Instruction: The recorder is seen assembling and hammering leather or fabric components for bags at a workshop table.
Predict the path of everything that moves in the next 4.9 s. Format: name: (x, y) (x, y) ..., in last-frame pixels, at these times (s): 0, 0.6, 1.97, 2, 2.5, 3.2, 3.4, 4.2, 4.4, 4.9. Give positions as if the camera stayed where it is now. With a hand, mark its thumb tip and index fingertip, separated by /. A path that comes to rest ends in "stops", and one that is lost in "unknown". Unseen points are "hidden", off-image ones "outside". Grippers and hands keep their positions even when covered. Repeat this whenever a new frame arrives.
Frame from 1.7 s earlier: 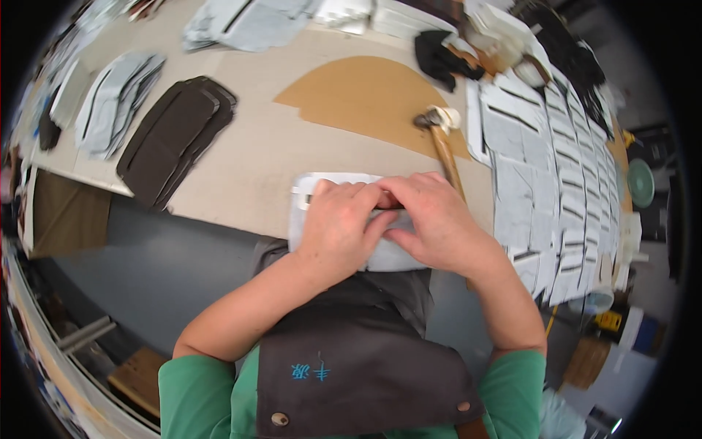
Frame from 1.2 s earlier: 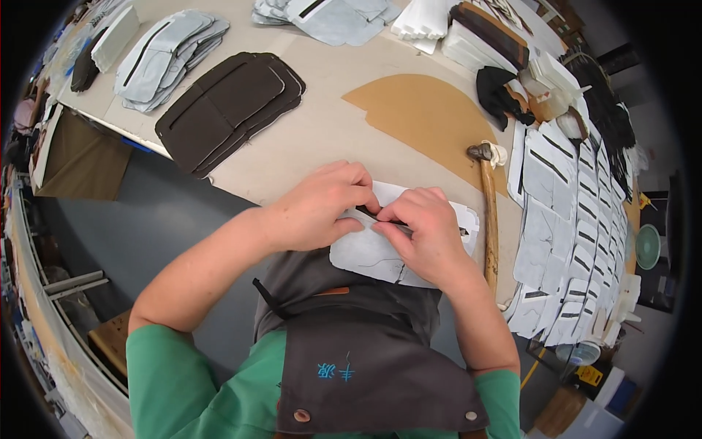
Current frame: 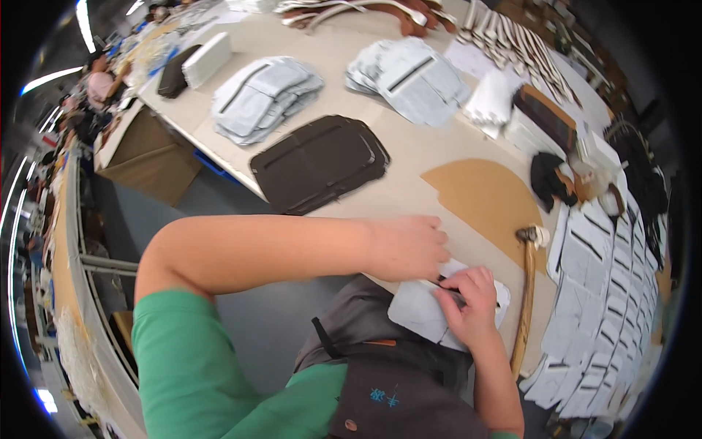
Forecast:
white fabric panel with black-edged slit: (448, 305) (448, 297) (435, 288) (435, 288) (432, 288) stops
left hand: (411, 274)/(415, 274) (394, 269)/(410, 258) (431, 286)/(442, 274) (431, 285)/(442, 274) (429, 288)/(438, 277) (435, 296)/(447, 283) (434, 296)/(447, 282) (427, 295)/(448, 288) (432, 302)/(455, 294) (426, 299)/(453, 298)
right hand: (437, 289)/(447, 285) (445, 285)/(453, 290) (449, 290)/(453, 282) (450, 290)/(452, 282) (451, 298)/(446, 284) (458, 299)/(455, 286) (457, 302)/(452, 288) (472, 318)/(464, 303) stops

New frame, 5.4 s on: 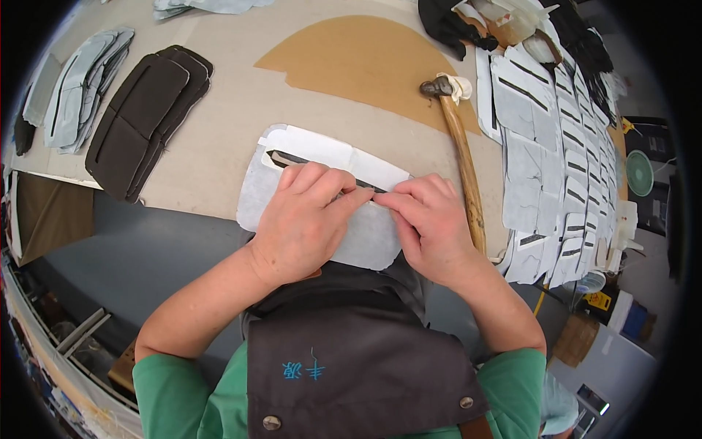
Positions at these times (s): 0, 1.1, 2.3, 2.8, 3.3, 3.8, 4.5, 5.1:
left hand: (333, 214)/(364, 198) (338, 214)/(363, 206) (376, 222)/(387, 203) (378, 220)/(394, 203) (370, 226)/(382, 214) (377, 221)/(379, 212) (379, 226)/(385, 213) (379, 227)/(384, 216)
right hand: (399, 216)/(383, 202) (412, 222)/(393, 197) (412, 214)/(392, 178) (413, 211)/(400, 180) (416, 210)/(403, 187) (404, 207)/(392, 190) (403, 214)/(395, 198) (406, 212)/(393, 199)

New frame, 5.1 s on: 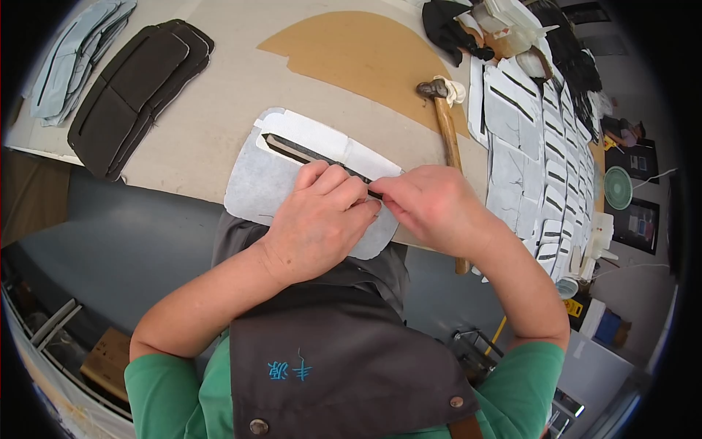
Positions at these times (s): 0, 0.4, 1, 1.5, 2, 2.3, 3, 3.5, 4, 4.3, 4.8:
left hand: (367, 219)/(373, 208) (363, 218)/(371, 209) (357, 221)/(375, 208) (357, 223)/(376, 209) (361, 220)/(374, 208) (364, 219)/(378, 199) (357, 220)/(386, 197) (355, 222)/(383, 203) (358, 221)/(380, 204) (357, 220)/(379, 206) (358, 222)/(374, 210)
right hand: (395, 206)/(383, 192) (390, 200)/(380, 188) (391, 204)/(379, 195) (399, 212)/(390, 192) (395, 213)/(393, 193) (393, 214)/(390, 189) (402, 201)/(404, 179) (404, 197)/(405, 192) (395, 203)/(396, 192) stops

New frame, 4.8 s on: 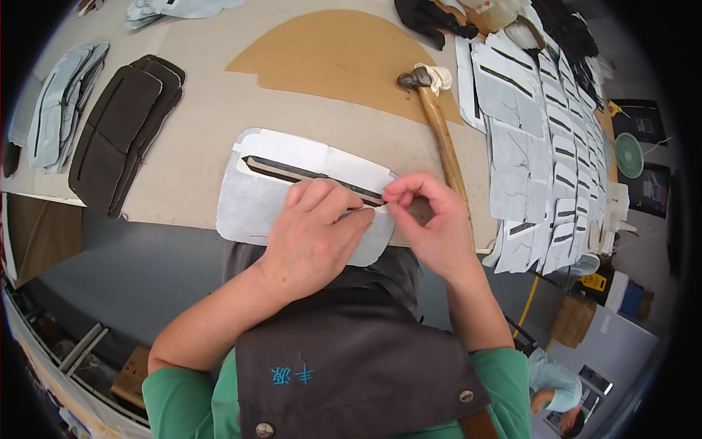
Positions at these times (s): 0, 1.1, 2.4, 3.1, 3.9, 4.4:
left hand: (355, 228)/(368, 215) (334, 225)/(342, 213) (322, 205)/(326, 185) (318, 212)/(317, 184) (272, 213)/(269, 204) (281, 219)/(275, 206)
right hand: (393, 209)/(388, 194) (400, 211)/(398, 201) (392, 229)/(396, 225) (346, 205)/(333, 173) (338, 153)/(331, 127) (283, 146)/(297, 141)

